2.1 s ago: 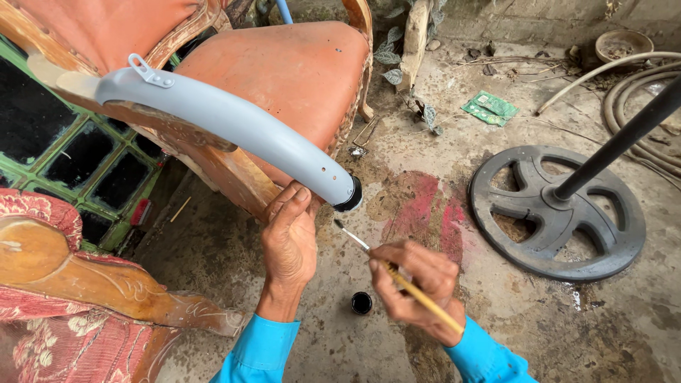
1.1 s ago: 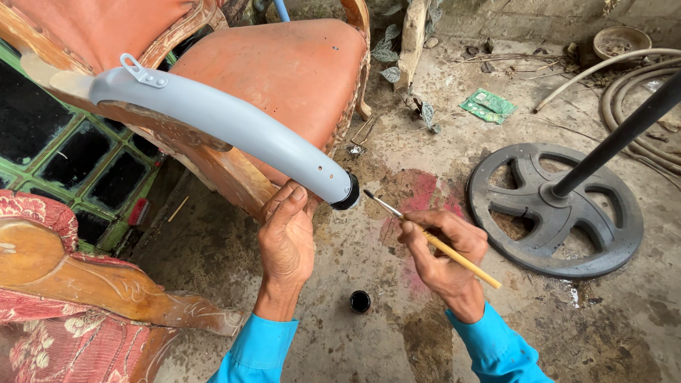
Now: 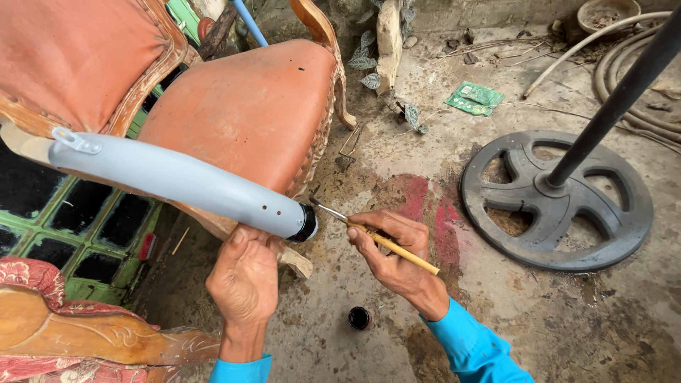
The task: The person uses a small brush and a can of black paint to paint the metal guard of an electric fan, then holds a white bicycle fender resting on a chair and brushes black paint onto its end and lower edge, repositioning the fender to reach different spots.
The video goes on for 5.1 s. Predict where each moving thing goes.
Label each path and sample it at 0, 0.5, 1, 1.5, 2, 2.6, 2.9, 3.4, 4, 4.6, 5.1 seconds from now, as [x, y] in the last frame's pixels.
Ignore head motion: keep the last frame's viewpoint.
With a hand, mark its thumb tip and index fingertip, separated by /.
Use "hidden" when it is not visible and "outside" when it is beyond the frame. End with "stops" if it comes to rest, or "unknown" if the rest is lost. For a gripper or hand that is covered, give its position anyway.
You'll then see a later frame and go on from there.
small wooden-handled paintbrush: [376, 236] [377, 233] [380, 253] [383, 260] [374, 265] [371, 287] [388, 275] [385, 273] [388, 262] [383, 271] [384, 269]
left hand: [234, 236]/[252, 222] [231, 242]/[258, 214] [232, 238]/[254, 214] [236, 239]/[256, 212] stops
right hand: [354, 230]/[351, 220] [353, 229]/[350, 220] [359, 245]/[356, 239] [362, 250]/[360, 240] [354, 257]/[349, 247] [351, 278]/[345, 268] [365, 267]/[355, 261] [362, 262]/[358, 257] [365, 252]/[360, 245] [362, 261]/[356, 252] [362, 260]/[355, 252]

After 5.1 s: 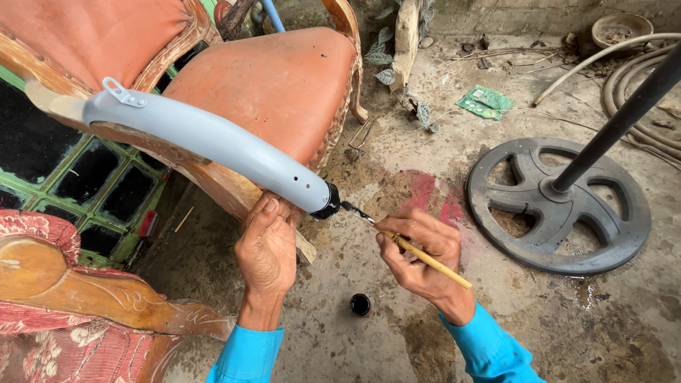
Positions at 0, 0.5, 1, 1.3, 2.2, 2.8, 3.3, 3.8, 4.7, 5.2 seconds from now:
small wooden-handled paintbrush: [405, 245] [398, 256] [411, 246] [411, 242] [392, 270] [369, 268] stops
pale grey-white bicycle fender: [217, 137] [216, 136] [215, 136] [216, 135] [210, 135] stops
left hand: [268, 203]/[282, 178] [271, 204]/[284, 178] [269, 203]/[284, 178] [270, 203]/[285, 178] [275, 203]/[290, 193] stops
right hand: [385, 236]/[379, 226] [375, 247]/[372, 241] [385, 233]/[381, 230] [382, 230]/[379, 227] [370, 252]/[366, 247] [351, 252]/[348, 244] stops

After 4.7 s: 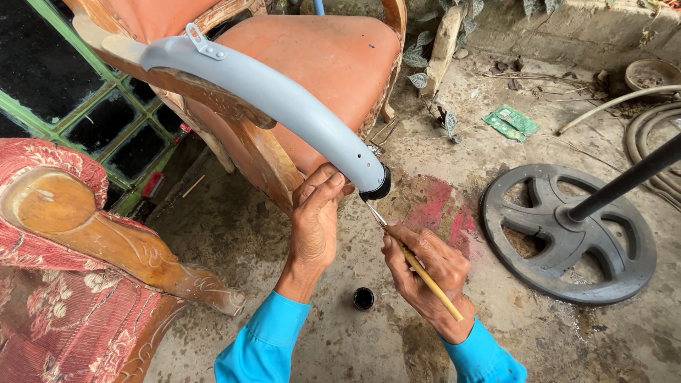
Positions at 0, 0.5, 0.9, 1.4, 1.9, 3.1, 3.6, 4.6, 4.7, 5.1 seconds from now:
small wooden-handled paintbrush: [411, 259] [413, 261] [414, 261] [424, 265] [428, 271] [429, 176] [442, 176] [428, 186] [436, 183] [435, 181]
pale grey-white bicycle fender: [280, 96] [280, 95] [280, 96] [280, 96] [283, 99] [284, 126] [283, 127] [268, 135] stops
left hand: [335, 177]/[349, 176] [336, 174]/[350, 175] [335, 174]/[349, 176] [334, 175]/[347, 178] [331, 179]/[345, 174] [302, 191]/[312, 166] [304, 192]/[312, 173] [286, 204]/[296, 182] stops
right hand: [391, 237]/[393, 226] [394, 237]/[394, 229] [394, 235]/[394, 227] [403, 236]/[404, 232] [409, 246]/[406, 243] [417, 178]/[409, 174] [425, 180]/[417, 175] [415, 190]/[406, 184] [418, 189]/[411, 181] [419, 186]/[412, 180]

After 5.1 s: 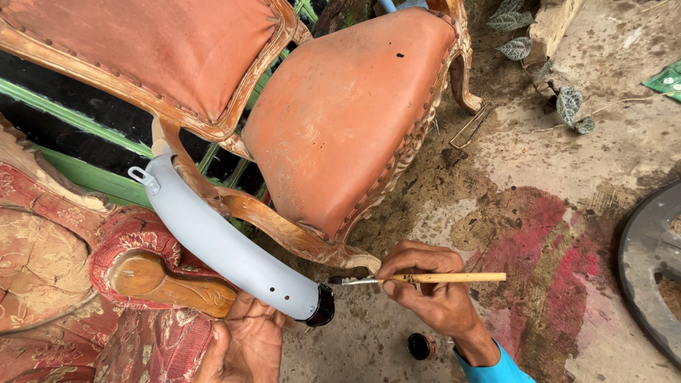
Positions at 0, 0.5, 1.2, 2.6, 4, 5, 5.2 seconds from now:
small wooden-handled paintbrush: [417, 279] [412, 277] [417, 275] [411, 288] [453, 366] outside outside
pale grey-white bicycle fender: [216, 245] [217, 243] [215, 242] [220, 243] [192, 237] stops
left hand: [216, 329]/[259, 278] [216, 326]/[257, 278] [217, 325]/[257, 276] [219, 326]/[266, 276] [245, 303]/[272, 295] stops
right hand: [390, 288]/[381, 279] [391, 285]/[381, 278] [395, 280]/[385, 275] [387, 294]/[378, 287] [428, 342]/[422, 331] [348, 372]/[348, 367] [366, 362]/[368, 353]

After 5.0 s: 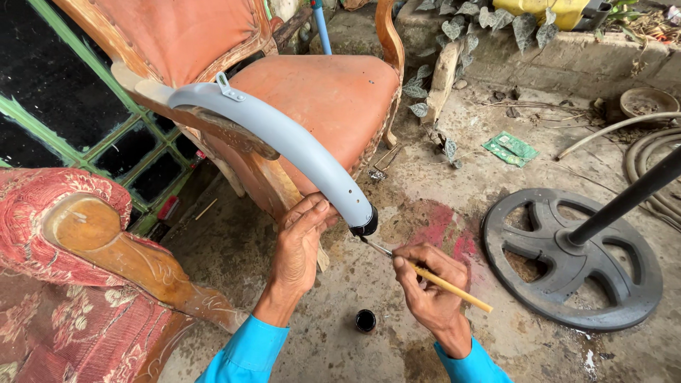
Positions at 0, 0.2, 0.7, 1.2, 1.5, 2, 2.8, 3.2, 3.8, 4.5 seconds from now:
small wooden-handled paintbrush: [426, 274] [434, 271] [431, 269] [425, 278] [447, 269] [447, 259] [462, 256] [465, 277] [348, 352] [454, 259]
left hand: [320, 204]/[339, 200] [319, 204]/[337, 201] [319, 205]/[338, 200] [320, 203]/[339, 199] [319, 204]/[335, 203] [320, 202]/[331, 201] [299, 193]/[316, 194] [306, 185]/[312, 193] [295, 182]/[323, 210] [389, 326]/[358, 282]
right hand: [400, 258]/[398, 256] [408, 253]/[406, 250] [406, 251]/[401, 250] [401, 261]/[399, 257] [420, 248]/[419, 246] [424, 241]/[423, 239] [449, 239]/[447, 228] [454, 257]/[451, 250] [340, 344]/[340, 339] [437, 235]/[434, 237]

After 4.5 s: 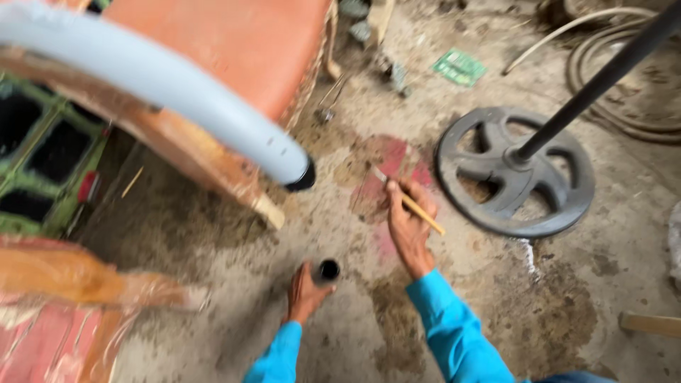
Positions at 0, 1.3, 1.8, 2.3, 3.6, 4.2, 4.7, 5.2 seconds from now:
small wooden-handled paintbrush: [408, 200] [423, 201] [444, 190] [428, 198] [405, 196] [401, 207] [402, 210] [406, 214]
small can of black paint: [329, 271] [329, 236] [282, 245] [263, 254] [281, 240] [285, 236] [286, 239] [282, 244]
left hand: [349, 276]/[313, 237] [370, 226]/[351, 214] [322, 243]/[303, 223] [285, 255]/[266, 236] [287, 241]/[268, 226] [293, 237]/[274, 226] [295, 241]/[278, 225] [291, 246]/[271, 229]
right hand: [387, 177]/[385, 179] [408, 177]/[400, 176] [432, 172]/[422, 168] [414, 184]/[411, 174] [389, 188]/[381, 173] [383, 199]/[383, 186] [381, 205]/[383, 200] [384, 210]/[384, 202]

